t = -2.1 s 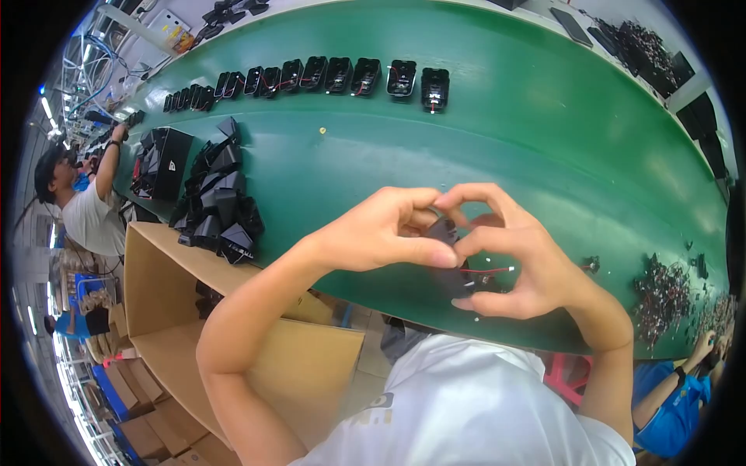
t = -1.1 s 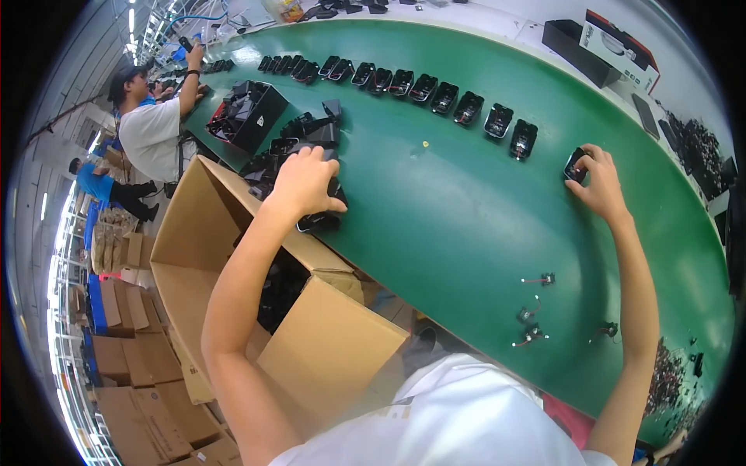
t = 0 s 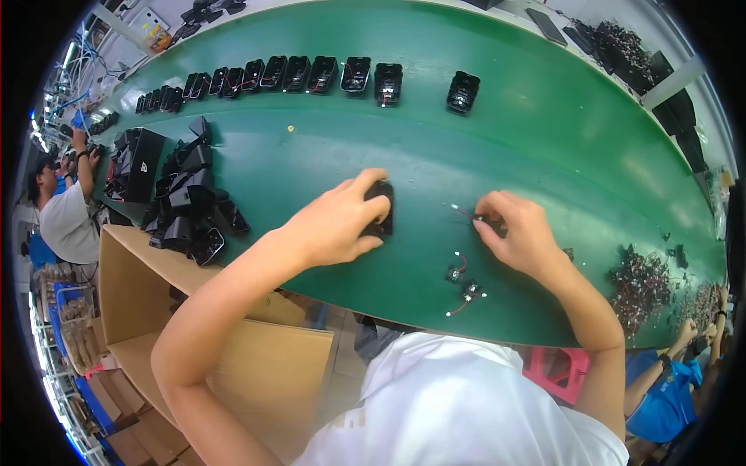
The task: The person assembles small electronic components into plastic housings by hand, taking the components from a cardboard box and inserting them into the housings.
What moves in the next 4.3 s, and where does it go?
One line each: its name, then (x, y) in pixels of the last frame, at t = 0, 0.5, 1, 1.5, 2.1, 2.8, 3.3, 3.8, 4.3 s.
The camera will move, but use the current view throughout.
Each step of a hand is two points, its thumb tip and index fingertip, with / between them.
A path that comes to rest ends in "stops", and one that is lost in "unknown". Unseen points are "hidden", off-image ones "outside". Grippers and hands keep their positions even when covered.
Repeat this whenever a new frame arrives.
black plastic housing: (463, 92) (463, 92) (463, 92) (463, 92) (463, 92) (463, 92) (463, 92) (463, 92) (428, 86)
black plastic housing: (380, 209) (421, 216) (444, 217) (453, 230) (463, 211) (504, 139) (498, 107) (502, 105) (472, 96)
black plastic housing: (230, 217) (230, 217) (230, 217) (230, 217) (230, 217) hidden hidden hidden (359, 194)
small wired electronic component: (481, 218) (474, 219) (437, 239) (437, 253) hidden hidden hidden hidden hidden
left hand: (372, 239)/(370, 217) (418, 262)/(426, 188) (437, 286)/(437, 179) (436, 296)/(444, 190) (455, 271)/(433, 171) (358, 219)/(349, 160) (268, 249)/(257, 199) (249, 249)/(252, 208) (346, 225)/(361, 179)
right hand: (482, 224)/(483, 213) (476, 232)/(482, 225) (437, 244)/(453, 235) (445, 258)/(453, 250) (457, 267)/(449, 232) (487, 178)/(490, 153) (492, 129)/(495, 113) (480, 111)/(485, 87) (429, 104)/(435, 83)

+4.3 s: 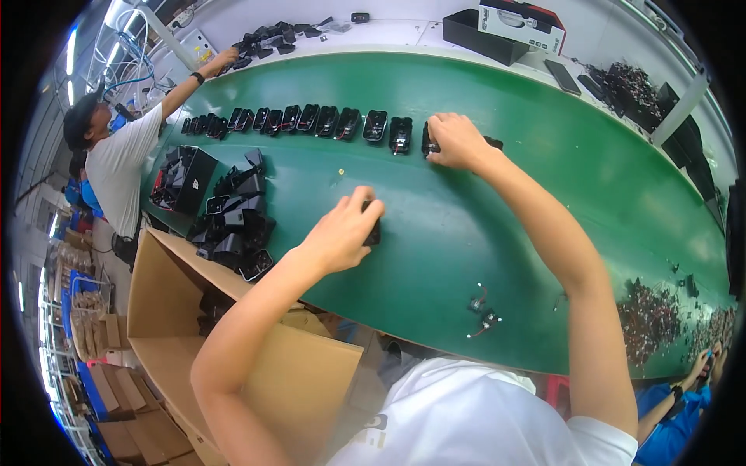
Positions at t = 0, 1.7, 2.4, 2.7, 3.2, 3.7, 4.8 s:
black plastic housing: (371, 225) (427, 247) (457, 265) (462, 263) (459, 264) (469, 269) (475, 153)
small wired electronic component: (477, 304) (477, 304) (463, 300) (455, 294) (456, 297) hidden hidden
left hand: (361, 251)/(374, 214) (421, 274)/(436, 228) (446, 323)/(464, 243) (455, 322)/(467, 240) (462, 325)/(473, 239) (473, 307)/(478, 254) (277, 298)/(273, 258)
right hand: (434, 154)/(438, 136) (506, 300)/(507, 278) (470, 300)/(477, 290) (459, 295)/(470, 287) (464, 313)/(459, 286) (479, 309)/(470, 292) (472, 176)/(478, 163)

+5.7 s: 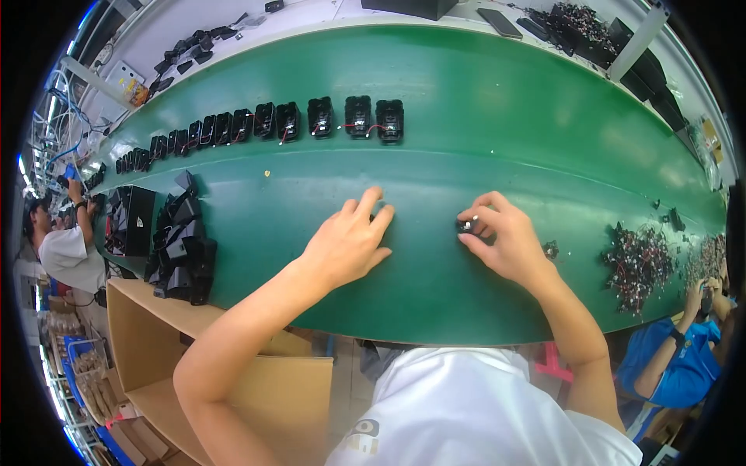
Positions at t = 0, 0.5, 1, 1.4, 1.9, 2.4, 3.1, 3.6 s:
black housing with silver rim: (378, 213) (363, 228) (405, 246) (402, 236) (395, 258) (397, 271) (413, 249) (387, 260)
small wired electronic component: (469, 226) (475, 227) (451, 240) (428, 238) hidden hidden hidden hidden
left hand: (377, 252)/(387, 211) (361, 275)/(379, 223) (418, 292)/(430, 214) (409, 280)/(424, 199) (372, 283)/(423, 241) (368, 288)/(425, 264) (384, 271)/(443, 212) (375, 248)/(374, 189)
right hand: (468, 236)/(470, 222) (486, 236)/(487, 218) (463, 255)/(461, 246) (442, 243)/(446, 231) (435, 284)/(441, 279) (430, 300)/(436, 300) (440, 299)/(430, 269) (429, 291)/(423, 264)

